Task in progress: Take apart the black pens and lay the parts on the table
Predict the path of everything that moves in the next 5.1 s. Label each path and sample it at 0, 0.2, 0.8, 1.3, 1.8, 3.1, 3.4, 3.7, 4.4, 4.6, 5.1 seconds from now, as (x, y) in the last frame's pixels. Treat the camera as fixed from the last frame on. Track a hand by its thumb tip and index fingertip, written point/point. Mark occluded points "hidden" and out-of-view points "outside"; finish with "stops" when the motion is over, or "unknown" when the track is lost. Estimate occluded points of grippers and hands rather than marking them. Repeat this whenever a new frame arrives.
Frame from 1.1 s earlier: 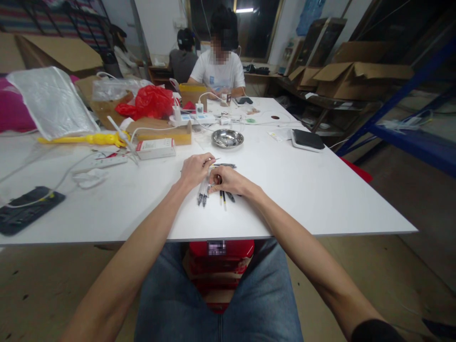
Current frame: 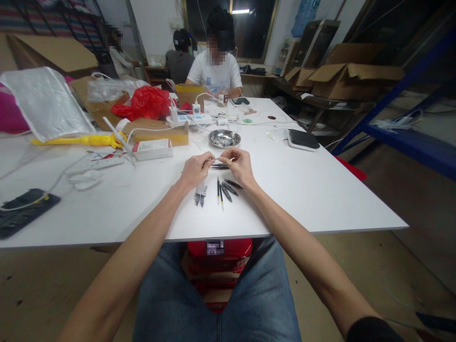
black pen grip section: (234, 184) (234, 184) (234, 184) (234, 184) (234, 184) (234, 184) (234, 184) (234, 184) (234, 184) (231, 182) (224, 156)
right hand: (216, 156)/(222, 158) (215, 157)/(222, 158) (215, 157)/(221, 158) (219, 153)/(224, 155) (221, 152)/(224, 155) (221, 156)/(219, 158) (220, 154)/(220, 158) (214, 157)/(221, 170) (225, 172)/(228, 174) (232, 183)/(234, 183) (224, 157)/(223, 157)

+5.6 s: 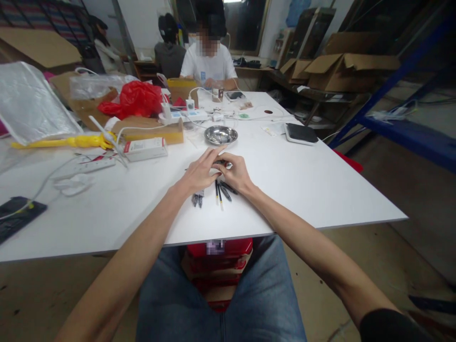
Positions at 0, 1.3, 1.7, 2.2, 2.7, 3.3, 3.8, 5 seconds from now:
black pen with clear barrel: (216, 164) (215, 160) (216, 161) (217, 158) (215, 160) (215, 161) (215, 164) (211, 175)
left hand: (218, 172)/(226, 147) (215, 161)/(215, 162) (215, 161)/(214, 161) (212, 159)/(212, 160) (210, 161)/(209, 162) (209, 162)/(209, 162) (209, 166)/(208, 168) (201, 185)/(193, 192)
right hand: (215, 165)/(211, 164) (217, 157)/(220, 164) (220, 152)/(225, 168) (223, 153)/(225, 158) (222, 159)/(223, 159) (222, 160)/(224, 165) (222, 166)/(222, 165) (218, 181)/(231, 185)

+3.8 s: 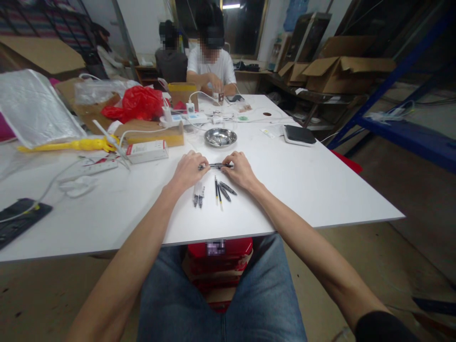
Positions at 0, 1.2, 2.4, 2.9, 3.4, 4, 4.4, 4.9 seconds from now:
black pen with clear barrel: (215, 165) (213, 177) (209, 178) stops
clear pen barrel with black clicker: (201, 194) (201, 194) (200, 195) (201, 195) (201, 189) (197, 185) (189, 170) (200, 158)
black pen grip section: (225, 165) (221, 175) hidden hidden hidden hidden hidden (222, 173)
thin black ink refill: (216, 190) (216, 190) (216, 190) (216, 190) (216, 190) (219, 182) (221, 177) (230, 158)
left hand: (209, 167)/(208, 170) (201, 186)/(194, 192) (199, 184)/(196, 189) (201, 181)/(196, 187) (205, 189)/(196, 193) (201, 187)/(197, 190) (189, 165)/(192, 175) (207, 153)/(210, 150)
right hand: (222, 167)/(222, 167) (218, 182)/(230, 186) (213, 182)/(222, 183) (211, 180)/(218, 179) (217, 179)/(219, 180) (219, 180)/(220, 181) (220, 173)/(221, 175) (231, 157)/(232, 160)

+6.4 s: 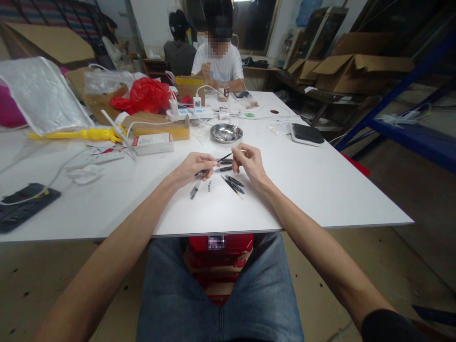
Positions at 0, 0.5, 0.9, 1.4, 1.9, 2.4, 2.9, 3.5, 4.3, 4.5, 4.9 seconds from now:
clear pen barrel with black clicker: (207, 170) (206, 173) (207, 176) (206, 173) (205, 170) (199, 165) (195, 162) (200, 157) (206, 163) stops
thin black ink refill: (225, 157) (222, 160) (219, 164) (218, 165) (215, 163) (210, 152) (205, 145) (210, 150) hidden hidden hidden
small metal pen spring: (209, 183) (209, 183) (209, 183) (209, 183) (209, 183) (209, 183) (210, 184) (219, 160) stops
left hand: (219, 165)/(218, 167) (219, 170)/(223, 169) (218, 172)/(226, 168) (218, 172)/(225, 166) (218, 168)/(214, 172) (212, 159)/(209, 164) (208, 153)/(204, 158) (210, 152)/(196, 163) (215, 161)/(202, 170) stops
right hand: (231, 147)/(235, 159) (228, 151)/(228, 159) (225, 155)/(224, 161) (220, 158)/(226, 165) (214, 170)/(219, 170) (214, 167)/(219, 175) (210, 184)/(208, 187) (222, 162)/(219, 163) (219, 160)/(217, 162) (220, 159)/(219, 160) (221, 158)/(221, 159)

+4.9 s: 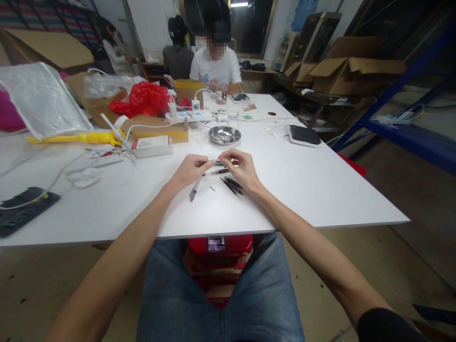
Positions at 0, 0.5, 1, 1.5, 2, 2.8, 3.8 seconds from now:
black pen grip section: (234, 184) (234, 184) (234, 184) (234, 184) (234, 184) (224, 157) (224, 162)
left hand: (216, 162)/(200, 170) (216, 164)/(211, 170) (219, 169)/(221, 170) (217, 165)/(220, 165) (212, 162)/(214, 164) (212, 166)/(214, 169) (214, 166)/(217, 164)
right hand: (220, 160)/(219, 161) (218, 161)/(218, 161) (216, 160)/(223, 170) (216, 161)/(219, 171) (236, 163)/(235, 170) (229, 159)/(229, 160) (227, 164)/(222, 162)

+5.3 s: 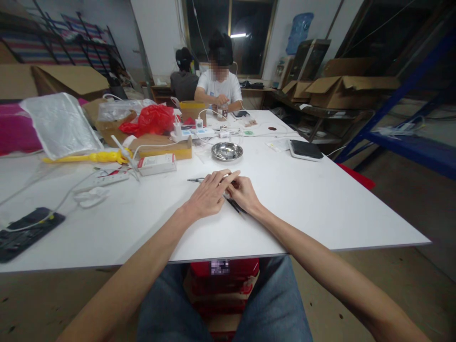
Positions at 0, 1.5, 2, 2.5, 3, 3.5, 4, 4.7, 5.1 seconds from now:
left hand: (218, 195)/(239, 173) (216, 181)/(215, 185) (218, 185)/(215, 183) (218, 182)/(217, 182) (220, 182)/(219, 181) (220, 183)/(219, 183) (212, 190)/(212, 193) (195, 190)/(197, 188) (197, 187)/(195, 187)
right hand: (224, 184)/(225, 191) (224, 182)/(227, 188) (226, 180)/(224, 183) (224, 183)/(222, 179) (228, 176)/(229, 188) (228, 176)/(232, 190) (228, 189)/(229, 189) (225, 189)/(229, 191) (227, 203)/(236, 202)

